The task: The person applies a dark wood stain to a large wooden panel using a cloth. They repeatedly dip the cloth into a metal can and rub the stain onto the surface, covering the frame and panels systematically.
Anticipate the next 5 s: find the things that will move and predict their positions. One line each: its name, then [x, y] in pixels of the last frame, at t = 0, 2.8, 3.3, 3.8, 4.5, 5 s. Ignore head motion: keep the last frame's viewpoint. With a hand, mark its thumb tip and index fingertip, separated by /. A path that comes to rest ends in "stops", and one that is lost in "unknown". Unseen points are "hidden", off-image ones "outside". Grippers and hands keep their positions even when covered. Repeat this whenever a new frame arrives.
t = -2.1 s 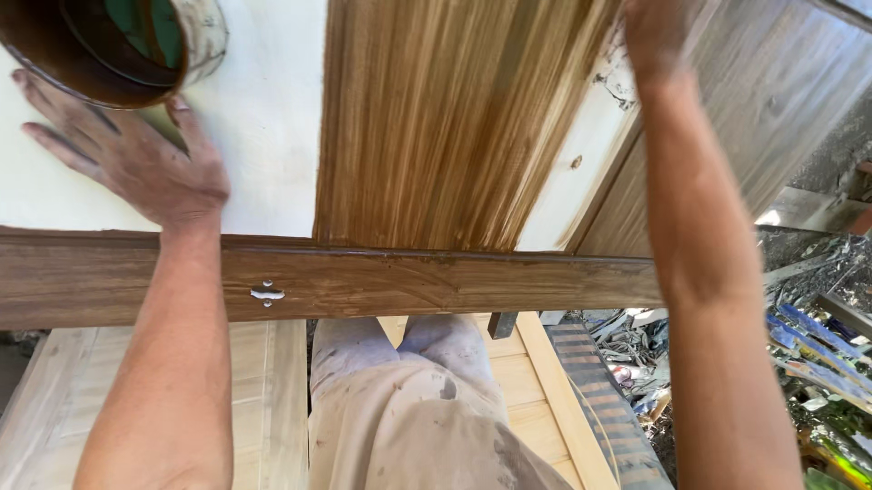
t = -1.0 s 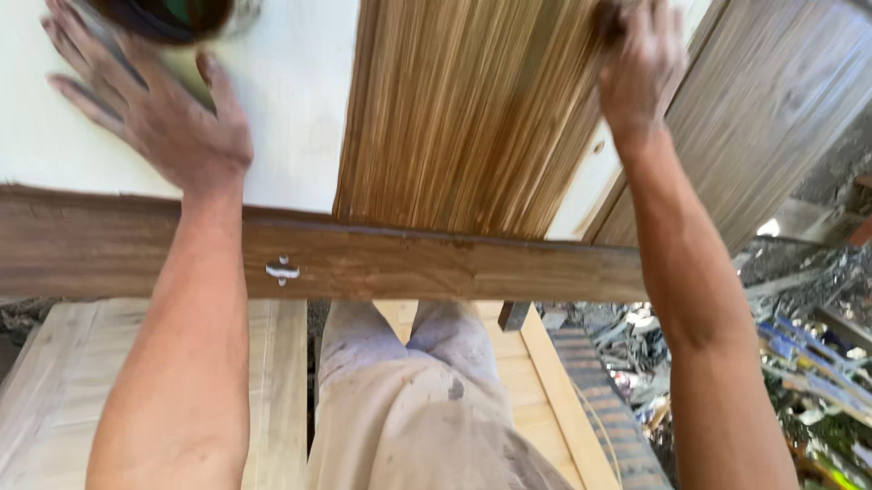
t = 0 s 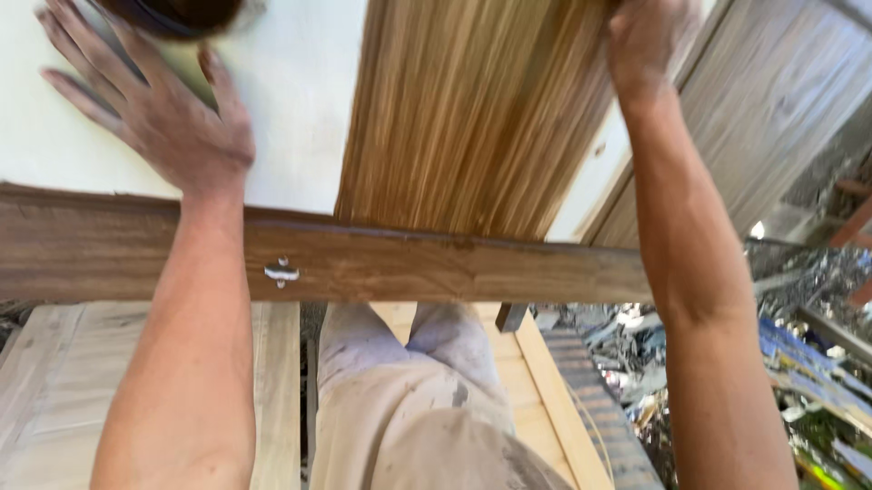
stain-soaked brown cloth: hidden hidden [457, 157] [495, 6] [538, 148] [559, 216]
left hand: [201, 54]/[93, 3] [210, 45]/outside [207, 38]/outside [211, 37]/outside [202, 40]/outside [192, 51]/[148, 39]

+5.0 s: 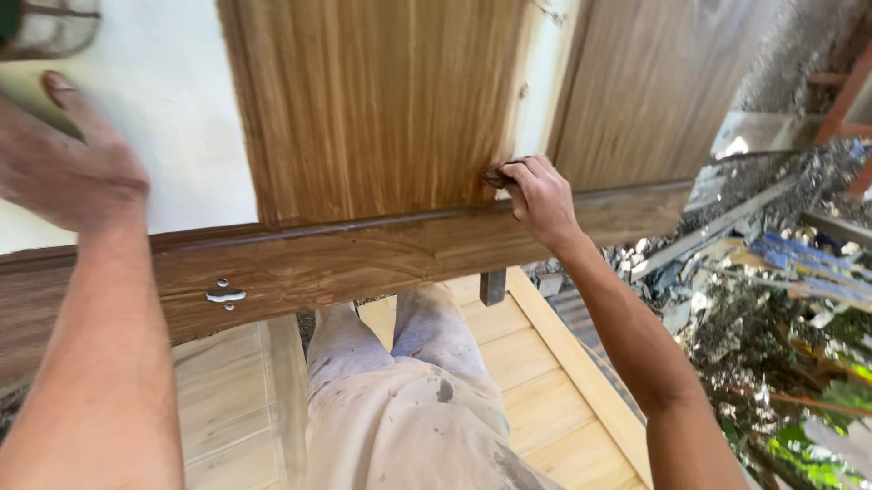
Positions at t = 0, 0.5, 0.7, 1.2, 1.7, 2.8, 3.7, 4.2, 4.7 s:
stain-soaked brown cloth: [499, 177] [547, 231] [532, 177] outside outside outside outside [551, 94] [523, 177]
left hand: [57, 92]/[12, 90] [49, 75]/outside [61, 86]/outside [101, 88]/outside [106, 84]/outside [76, 73]/outside [51, 119]/outside [38, 113]/[5, 109] [50, 75]/[45, 80]
right hand: [517, 181]/[510, 169] [565, 242]/[545, 210] [556, 189]/[529, 151] outside outside outside outside outside [533, 181]/[528, 169]

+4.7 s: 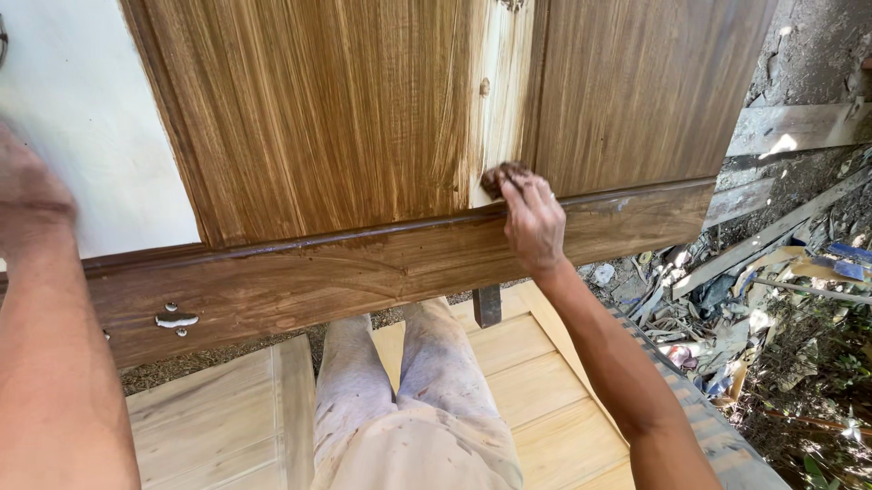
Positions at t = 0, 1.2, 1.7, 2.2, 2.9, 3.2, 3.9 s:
stain-soaked brown cloth: [500, 180] outside [511, 106] [509, 57] outside outside [494, 63]
right hand: [511, 184]/[505, 171] outside [542, 94]/[526, 89] unknown

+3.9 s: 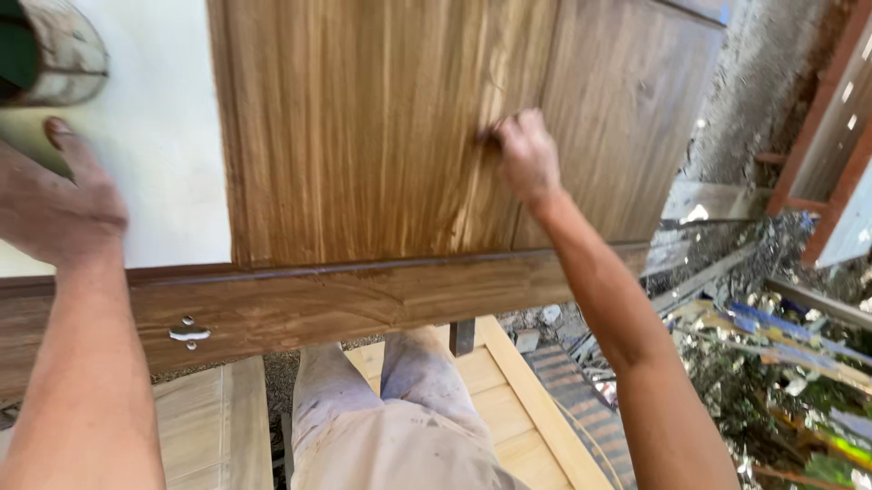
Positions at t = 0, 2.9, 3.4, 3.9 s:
stain-soaked brown cloth: [490, 136] [444, 163] [417, 139] [419, 58]
right hand: [500, 140]/[499, 135] [467, 165]/[452, 157] [442, 119]/[431, 119] [437, 63]/[426, 47]

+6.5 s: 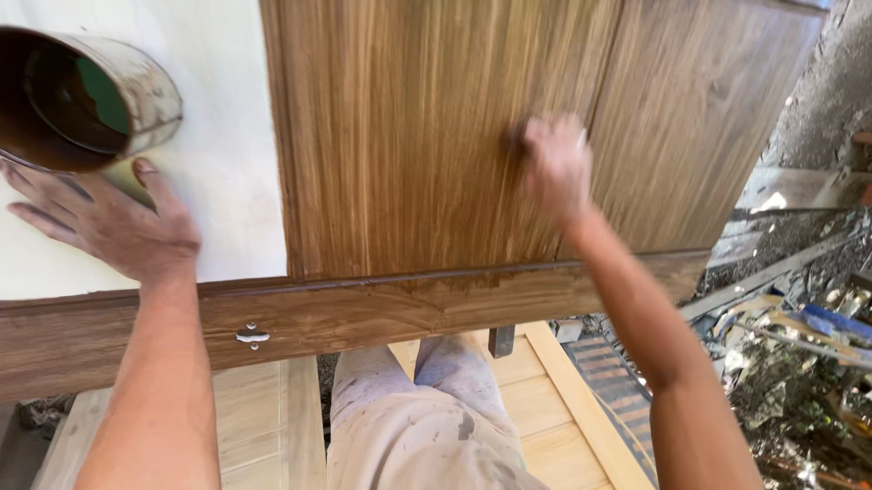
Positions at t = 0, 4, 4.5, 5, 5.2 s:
stain-soaked brown cloth: [519, 137] [629, 162] [462, 350] [373, 429] [394, 473]
open metal stain can: [82, 101] [82, 101] [82, 101] [71, 114] [37, 119]
left hand: [137, 162]/[38, 147] [122, 196]/[83, 186] [135, 167]/[29, 151] [184, 162]/outside [161, 154]/outside
right hand: [544, 151]/[528, 132] [649, 170]/[638, 160] [471, 359]/[471, 340] [381, 437]/[381, 411] outside/[417, 444]

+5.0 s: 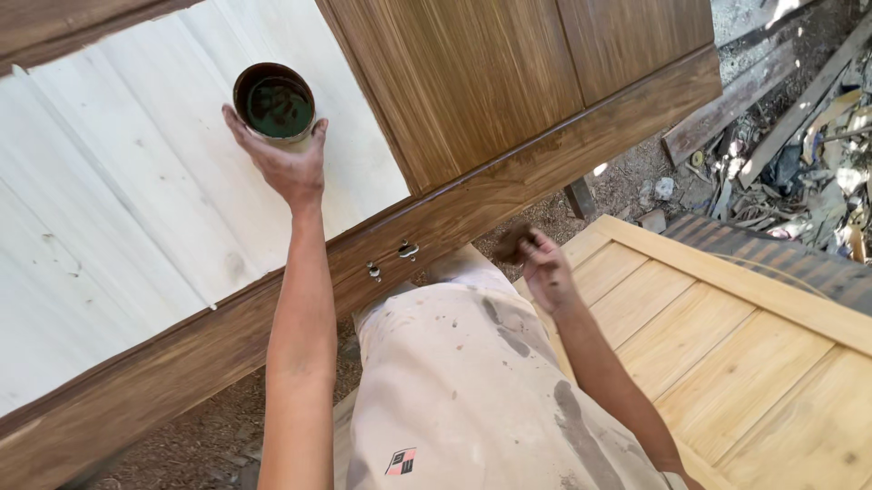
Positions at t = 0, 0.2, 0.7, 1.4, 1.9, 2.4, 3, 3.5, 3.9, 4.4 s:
stain-soaked brown cloth: [512, 245] [538, 234] [579, 266] [615, 260] [616, 288] [621, 283] [631, 291] [607, 285] [612, 284] [616, 295]
open metal stain can: [277, 108] [271, 105] [284, 195] [331, 227] stops
left hand: [327, 125]/[230, 113] [320, 115]/[228, 95] [327, 193]/[233, 193] [587, 309]/[557, 262] [596, 296]/[590, 271] [619, 301]/[605, 273] [595, 299]/[588, 282] [573, 288]/[559, 263] [580, 281]/[573, 258] [591, 287]/[592, 279]
right hand: [520, 246]/[512, 232] [552, 239]/[543, 212] [589, 283]/[573, 234] [616, 278]/[626, 244] [655, 288]/[630, 261] [639, 290]/[627, 261] [674, 275]/[640, 268] [642, 274]/[628, 264] [651, 274]/[633, 263] [652, 280]/[635, 269]

